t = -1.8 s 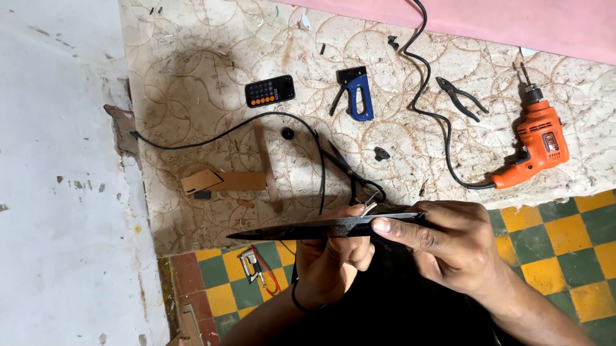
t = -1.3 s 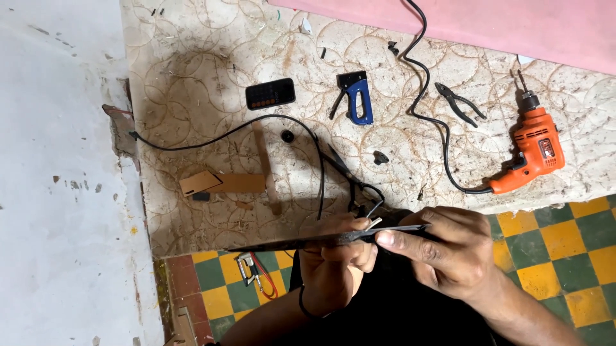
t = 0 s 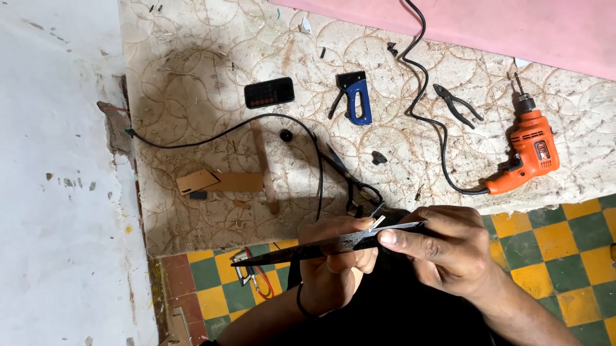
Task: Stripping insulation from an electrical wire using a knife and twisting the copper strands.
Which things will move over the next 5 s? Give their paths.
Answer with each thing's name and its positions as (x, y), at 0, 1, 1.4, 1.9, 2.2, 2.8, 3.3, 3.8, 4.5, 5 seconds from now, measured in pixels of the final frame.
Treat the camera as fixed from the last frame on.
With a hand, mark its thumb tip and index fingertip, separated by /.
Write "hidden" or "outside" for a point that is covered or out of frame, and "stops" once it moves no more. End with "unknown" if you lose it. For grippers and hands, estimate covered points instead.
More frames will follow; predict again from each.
left hand: (359, 242)/(370, 228) (345, 255)/(375, 229) (344, 252)/(370, 229) (341, 264)/(371, 229) (347, 262)/(371, 233) (364, 247)/(374, 234) (372, 248)/(373, 235) (353, 257)/(370, 231) (351, 265)/(370, 236) (348, 268)/(371, 237)

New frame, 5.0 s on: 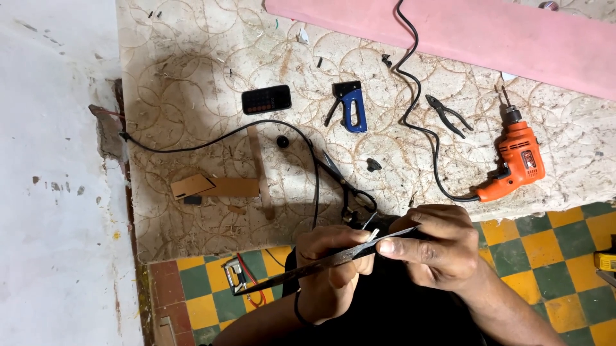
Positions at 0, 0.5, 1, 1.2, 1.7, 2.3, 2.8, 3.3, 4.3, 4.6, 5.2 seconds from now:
kitchen knife with wooden handle: (355, 251) (359, 246) (361, 246) (360, 258) (362, 266) (362, 253) (363, 258) (364, 257) (364, 257) (364, 254) (362, 262)
left hand: (345, 269)/(367, 239) (349, 271)/(373, 229) (349, 253)/(376, 228) (355, 272)/(375, 244) (359, 272)/(376, 251) (353, 276)/(377, 237) (361, 272)/(376, 243) (359, 274)/(376, 242) (356, 273)/(377, 245) (352, 271)/(374, 240) (359, 276)/(374, 244)
right hand: (406, 247)/(380, 243) (406, 237)/(385, 240) (407, 238)/(385, 240) (406, 245)/(385, 250) (407, 258)/(386, 256) (409, 249)/(386, 246) (410, 246)/(387, 248) (406, 253)/(385, 250) (408, 248)/(385, 250) (407, 246)/(385, 248) (405, 255)/(382, 253)

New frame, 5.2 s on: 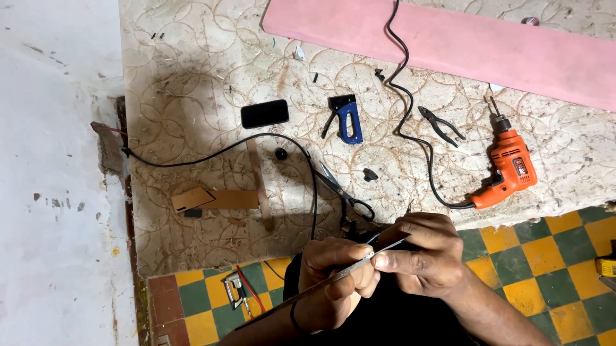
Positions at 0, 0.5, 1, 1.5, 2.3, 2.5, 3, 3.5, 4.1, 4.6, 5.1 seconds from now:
kitchen knife with wooden handle: (354, 266) (353, 265) (357, 262) (413, 116) (371, 187) stops
black electrical cord with plug: (280, 136) (280, 136) (281, 137) (279, 139) (268, 139) stops
left hand: (352, 279)/(364, 248) (356, 273)/(361, 249) (360, 265)/(360, 270) (338, 261)/(356, 237) (364, 242)/(370, 230) (366, 240)/(368, 231) (356, 240)/(367, 250) (370, 246)/(367, 249) (368, 231)/(363, 231) (361, 247)/(371, 250) (365, 252)/(371, 248)
right hand: (394, 259)/(373, 258) (395, 261)/(370, 258) (395, 258)/(374, 255) (411, 165)/(422, 132) (387, 240)/(379, 228) (396, 239)/(381, 236) (391, 247)/(378, 258) (388, 254)/(381, 265) (386, 295)/(391, 327) (395, 245)/(378, 232) (389, 257)/(386, 246)

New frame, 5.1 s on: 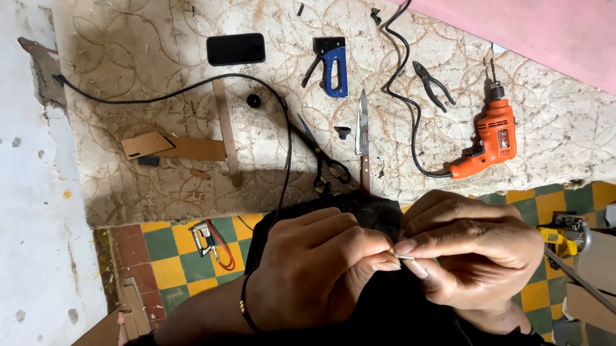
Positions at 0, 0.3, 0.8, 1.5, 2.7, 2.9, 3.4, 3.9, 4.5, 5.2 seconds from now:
black electrical cord with plug: (260, 81) (259, 81) (257, 83) (256, 85) (259, 88) (251, 88) (239, 90) (235, 89) (241, 90) (249, 88)
left hand: (384, 255)/(389, 249) (384, 258)/(388, 256) (381, 259)/(386, 254) (379, 243)/(378, 225) (364, 247)/(379, 245) (369, 256)/(378, 249) (376, 267)/(376, 262) (369, 292)/(395, 279) (371, 305)/(388, 300) (377, 299)/(374, 302)
right hand: (408, 259)/(403, 243) (405, 258)/(399, 246) (404, 257)/(399, 243) (402, 265)/(395, 253) (394, 264)/(400, 245) (387, 275)/(409, 251) (401, 289)/(406, 275) (405, 281)/(410, 279) (390, 291)/(401, 283) (392, 276)/(390, 279)

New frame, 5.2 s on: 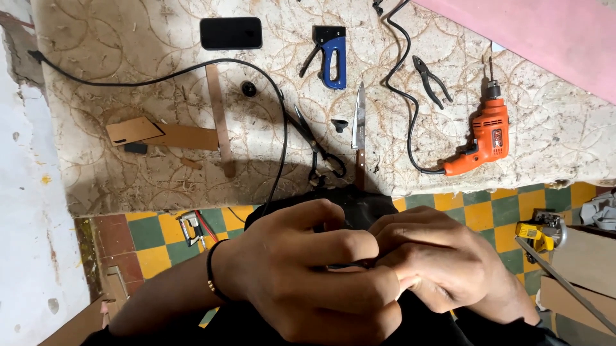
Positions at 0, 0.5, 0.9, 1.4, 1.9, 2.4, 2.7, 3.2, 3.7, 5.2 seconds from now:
black electrical cord with plug: (257, 68) (254, 68) (250, 68) (243, 68) (242, 73) (238, 70) (246, 68) (267, 62) (264, 65) (262, 67)
left hand: (393, 304)/(385, 305) (392, 312)/(380, 314) (400, 315)/(372, 322) (347, 342)/(360, 340) (415, 287)/(398, 253) (410, 258)/(404, 246) (400, 255)/(392, 245) (396, 264)/(395, 250) (397, 258)/(393, 255) (403, 318)/(425, 306)
right hand: (404, 278)/(395, 277) (399, 293)/(383, 288) (387, 301)/(382, 297) (395, 286)/(399, 291) (420, 279)/(424, 269) (429, 252)/(426, 242) (412, 290)/(424, 226) (417, 274)/(431, 246) (428, 255)/(430, 250) (429, 302)/(432, 298)

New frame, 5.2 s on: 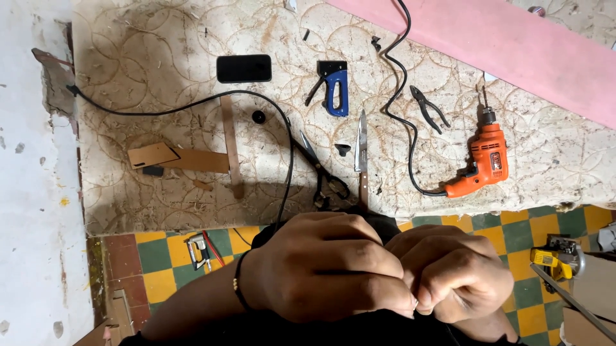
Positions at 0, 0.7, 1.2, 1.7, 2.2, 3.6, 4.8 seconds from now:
black electrical cord with plug: (264, 97) (258, 95) (242, 100) (235, 99) stops
left hand: (386, 305)/(409, 300) (409, 319)/(412, 307) (402, 303)/(401, 292) (365, 272)/(376, 261) (373, 269)/(377, 263) (371, 279)/(381, 270) (370, 271)/(391, 263)
right hand: (415, 299)/(420, 298) (416, 321)/(417, 313) (411, 324)/(409, 309) (386, 295)/(400, 277) (391, 291)/(407, 277) (396, 298)/(408, 279) (393, 255)/(405, 264)

